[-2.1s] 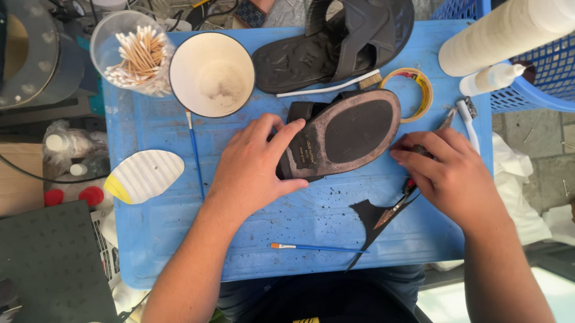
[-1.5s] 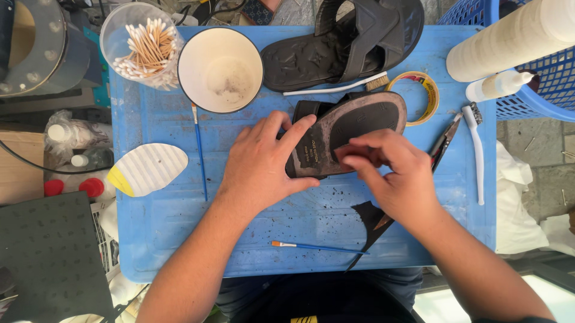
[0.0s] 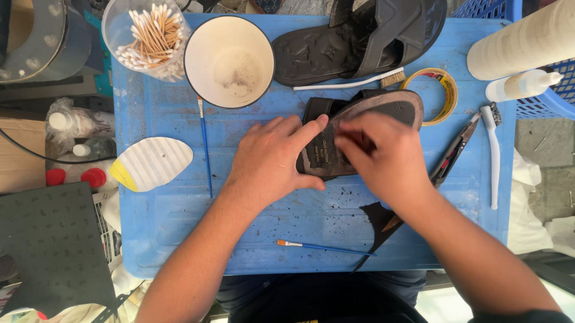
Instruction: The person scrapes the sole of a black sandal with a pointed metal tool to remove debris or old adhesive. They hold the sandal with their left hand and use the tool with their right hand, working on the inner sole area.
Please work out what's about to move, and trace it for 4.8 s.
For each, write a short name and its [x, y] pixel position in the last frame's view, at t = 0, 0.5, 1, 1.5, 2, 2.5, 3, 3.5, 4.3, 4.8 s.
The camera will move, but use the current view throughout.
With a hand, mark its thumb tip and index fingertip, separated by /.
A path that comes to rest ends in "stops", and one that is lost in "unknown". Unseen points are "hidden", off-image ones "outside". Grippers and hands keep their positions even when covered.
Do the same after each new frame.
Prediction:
small reddish-brown sandpaper piece: [350, 137] [347, 125] [353, 158] [352, 133] [354, 136] [356, 163] [353, 132] [350, 130] [348, 122] [347, 122]
left hand: [319, 192]/[324, 117] [318, 192]/[322, 119] [321, 192]/[324, 116] [321, 194]/[326, 119] [320, 192]/[324, 120] [321, 192]/[325, 118] [321, 192]/[326, 119] [323, 192]/[326, 120] [321, 193]/[313, 133] [320, 194]/[313, 131]
right hand: [340, 145]/[345, 131] [337, 135]/[344, 121] [342, 161]/[347, 147] [342, 141]/[348, 128] [343, 144]/[351, 131] [344, 166]/[352, 154] [343, 142]/[353, 130] [340, 133]/[350, 120] stops

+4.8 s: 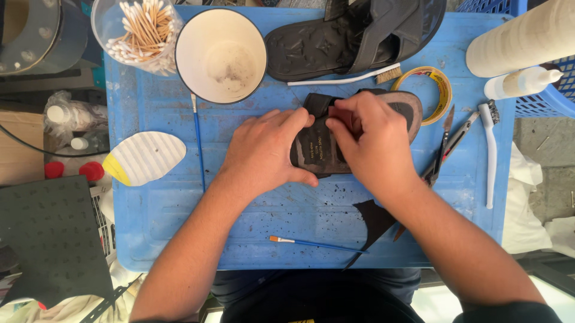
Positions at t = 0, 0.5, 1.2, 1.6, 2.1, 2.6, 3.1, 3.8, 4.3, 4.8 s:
small reddish-brown sandpaper piece: [341, 116] [345, 129] [350, 178] [392, 152] [416, 111] [408, 119] [395, 125] [342, 152] [346, 142] [344, 122]
left hand: [313, 187]/[307, 124] [313, 186]/[307, 124] [314, 183]/[305, 123] [327, 181]/[335, 106] [352, 198]/[339, 187] [363, 210]/[340, 203] [317, 185]/[314, 114] stops
right hand: [333, 124]/[345, 111] [336, 134]/[346, 121] [341, 188]/[345, 169] [382, 160]/[389, 143] [414, 112]/[420, 104] [409, 118]/[409, 111] [387, 129]/[395, 121] [333, 153]/[352, 152] [335, 147]/[352, 148] [335, 127]/[353, 129]

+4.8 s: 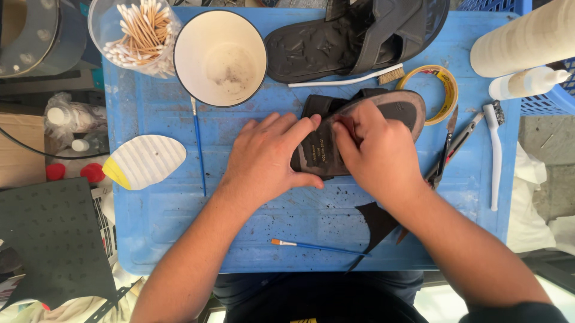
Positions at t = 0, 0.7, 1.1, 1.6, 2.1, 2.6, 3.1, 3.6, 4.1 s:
small reddish-brown sandpaper piece: [347, 126] [346, 130] [355, 116] [366, 115] [356, 121] [352, 127] [356, 118] [353, 120] [354, 128]
right hand: [337, 130]/[356, 132] [339, 132]/[355, 132] [348, 121]/[362, 123] [357, 118]/[365, 105] [350, 125]/[352, 116] [345, 128]/[348, 118] [348, 123]/[352, 114] stops

